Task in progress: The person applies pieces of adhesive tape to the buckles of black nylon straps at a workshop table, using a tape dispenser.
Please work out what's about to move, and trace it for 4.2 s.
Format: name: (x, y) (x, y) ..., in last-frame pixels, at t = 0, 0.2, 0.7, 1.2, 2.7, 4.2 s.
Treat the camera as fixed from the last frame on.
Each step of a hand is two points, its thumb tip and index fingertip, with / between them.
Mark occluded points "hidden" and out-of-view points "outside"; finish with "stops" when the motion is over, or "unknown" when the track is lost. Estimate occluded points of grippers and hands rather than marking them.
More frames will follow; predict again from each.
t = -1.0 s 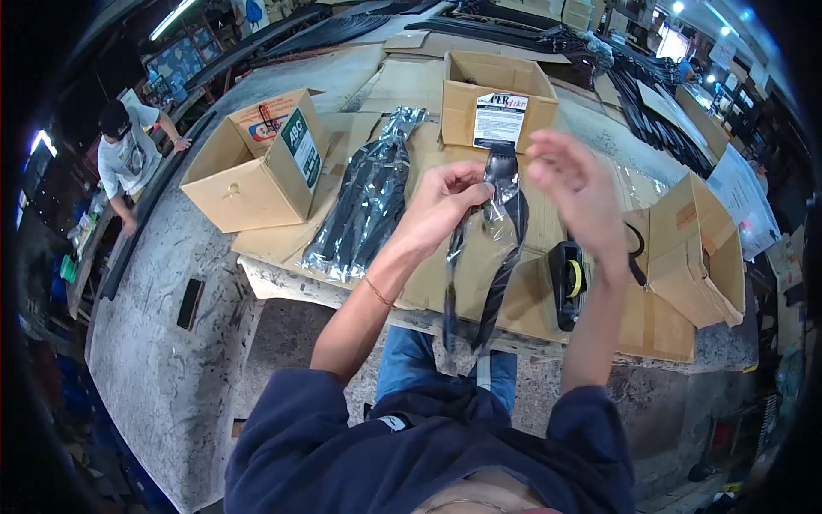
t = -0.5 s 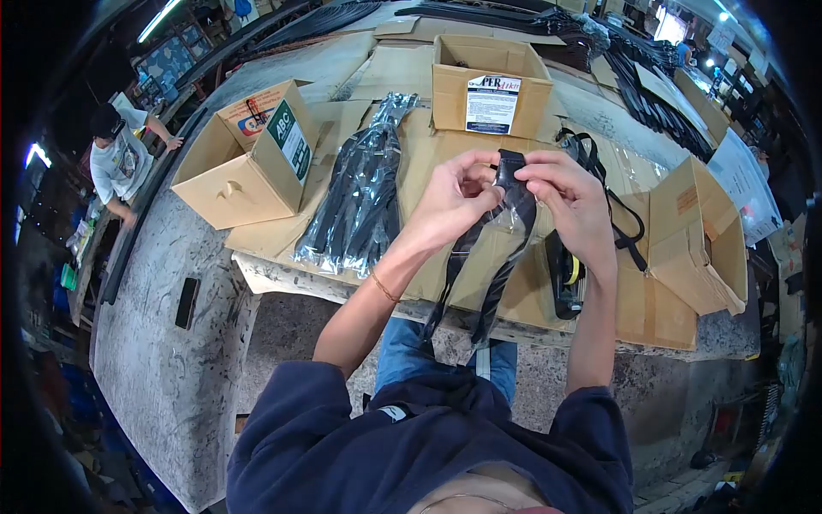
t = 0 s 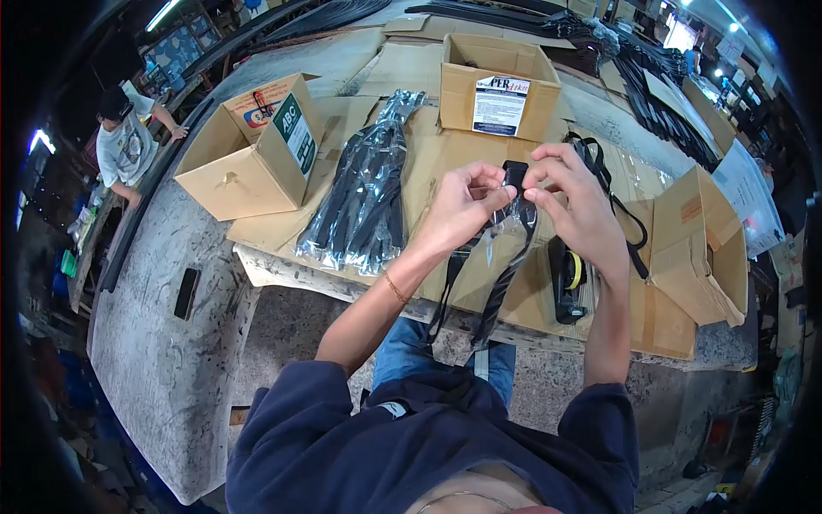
black nylon strap with clear plastic wrap: (506, 229) (504, 229) (501, 225) (518, 161) (505, 151) (494, 130)
left hand: (512, 194)/(509, 183) (511, 193)/(509, 182) (498, 198)/(503, 170) (531, 119)/(529, 92) (533, 72)/(527, 63) (519, 78)/(583, 96)
right hand: (534, 195)/(533, 185) (534, 204)/(533, 194) (531, 198)/(523, 186) (556, 120)/(555, 106) (540, 113)/(538, 85) (536, 100)/(557, 68)

